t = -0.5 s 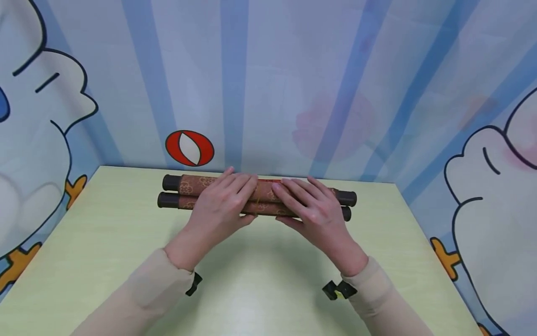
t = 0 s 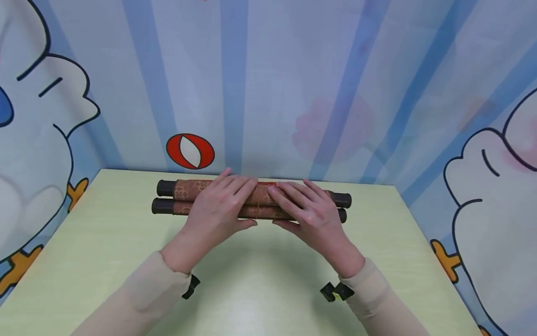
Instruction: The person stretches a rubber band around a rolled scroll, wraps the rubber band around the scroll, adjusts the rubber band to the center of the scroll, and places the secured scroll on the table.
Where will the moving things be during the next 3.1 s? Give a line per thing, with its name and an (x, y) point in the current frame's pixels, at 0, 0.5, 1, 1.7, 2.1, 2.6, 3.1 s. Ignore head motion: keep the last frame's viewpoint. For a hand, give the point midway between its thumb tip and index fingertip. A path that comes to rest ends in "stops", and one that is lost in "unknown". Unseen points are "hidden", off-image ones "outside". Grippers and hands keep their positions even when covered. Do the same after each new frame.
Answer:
brown rolled scroll with black ends: (253, 201) (253, 202) (252, 202) (249, 209) (246, 216) (239, 212) (236, 209)
left hand: (258, 201) (263, 203) (260, 203) (243, 209) (234, 217) (227, 228) (227, 231)
right hand: (272, 203) (271, 205) (270, 206) (266, 211) (261, 216) (250, 211) (248, 206)

